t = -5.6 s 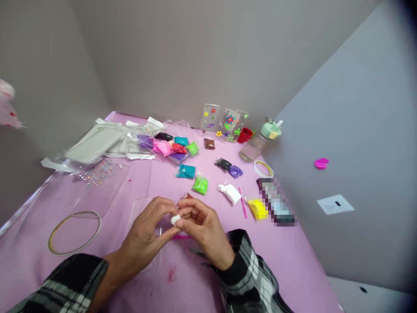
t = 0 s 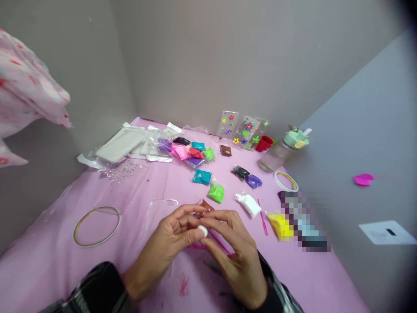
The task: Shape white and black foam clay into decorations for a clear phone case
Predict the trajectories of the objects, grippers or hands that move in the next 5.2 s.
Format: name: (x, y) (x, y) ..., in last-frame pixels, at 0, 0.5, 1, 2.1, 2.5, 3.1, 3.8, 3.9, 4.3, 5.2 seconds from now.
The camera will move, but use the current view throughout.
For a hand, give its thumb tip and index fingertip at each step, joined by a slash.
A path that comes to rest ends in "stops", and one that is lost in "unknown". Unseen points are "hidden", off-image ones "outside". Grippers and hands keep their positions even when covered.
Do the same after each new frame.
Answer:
small white foam clay piece: (203, 230) hidden hidden hidden (186, 248) (182, 240) (181, 240) (181, 241) stops
left hand: (207, 230)/(206, 211) (204, 229)/(202, 232) outside outside (189, 252)/(191, 234) (184, 242)/(182, 227) (183, 239)/(183, 224) (182, 239)/(184, 225) (182, 237)/(183, 224) (184, 241)/(184, 226)
right hand: (204, 236)/(198, 220) (220, 222)/(215, 221) (243, 215)/(238, 213) (279, 204)/(276, 202) (212, 232)/(204, 232) (188, 241)/(181, 239) (183, 248)/(175, 231) (182, 249)/(175, 232) stops

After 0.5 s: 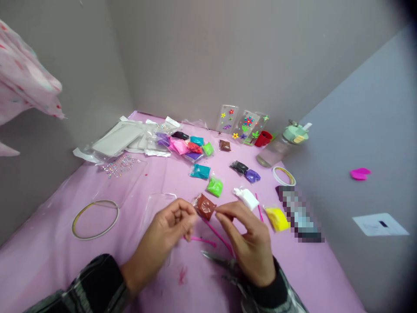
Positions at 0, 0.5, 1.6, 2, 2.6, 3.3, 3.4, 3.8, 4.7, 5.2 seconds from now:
small white foam clay piece: hidden hidden hidden (184, 239) (180, 232) (180, 232) (180, 233) (180, 234) stops
left hand: (202, 221)/(200, 224) outside (195, 306)/outside (188, 243)/(190, 227) (183, 234)/(181, 220) (181, 231)/(182, 216) (181, 231)/(183, 218) (181, 229)/(182, 216) (183, 233)/(183, 219) (183, 231)/(184, 222)
right hand: (218, 214)/(214, 213) (241, 207)/(236, 205) (277, 197)/(274, 194) (210, 224)/(202, 223) (187, 233)/(180, 231) (182, 239)/(173, 223) (181, 240)/(173, 224) stops

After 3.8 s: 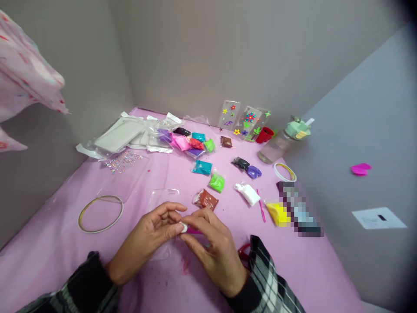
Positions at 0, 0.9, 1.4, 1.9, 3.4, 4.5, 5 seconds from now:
small white foam clay piece: (184, 228) (182, 228) (183, 230) (183, 230) (182, 230) (176, 221) (163, 221)
left hand: (185, 223)/(186, 211) (187, 227)/(186, 213) (187, 225)/(188, 216) (186, 223)/(187, 216) (185, 222)/(186, 216) (177, 219)/(178, 216) (164, 222)/(165, 221)

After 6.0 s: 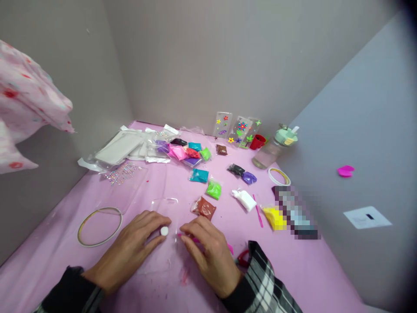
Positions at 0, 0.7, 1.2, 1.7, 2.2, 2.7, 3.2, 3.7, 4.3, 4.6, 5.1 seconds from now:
small white foam clay piece: (164, 230) (163, 230) (163, 230) (163, 230) (163, 230) (163, 231) (171, 222) (169, 220) (168, 223) stops
left hand: (166, 232)/(173, 226) (157, 191)/(161, 185) (147, 190)/(150, 188) (135, 185)/(140, 183) (130, 181)/(133, 177) (147, 190)/(150, 188) (174, 221)/(172, 222) (173, 219)/(176, 207) (172, 222)/(177, 207) (172, 222)/(177, 208) (162, 204)/(166, 203)
right hand: (184, 237)/(178, 234) (170, 278)/(156, 266) unknown

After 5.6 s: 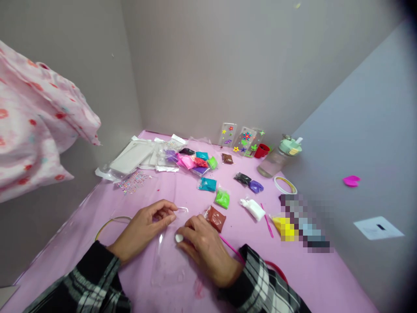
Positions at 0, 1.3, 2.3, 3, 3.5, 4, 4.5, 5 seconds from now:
small white foam clay piece: (179, 238) (184, 232) (185, 235) (184, 232) (184, 231) (184, 231) (184, 230) (183, 228)
left hand: (177, 214)/(178, 213) (188, 233)/(188, 217) stops
right hand: (179, 243)/(178, 237) (181, 238)/(178, 224) (181, 238)/(178, 224) (182, 237)/(179, 226) (182, 236)/(178, 226) (182, 237)/(180, 225) (185, 236)/(180, 223) (181, 239)/(179, 221)

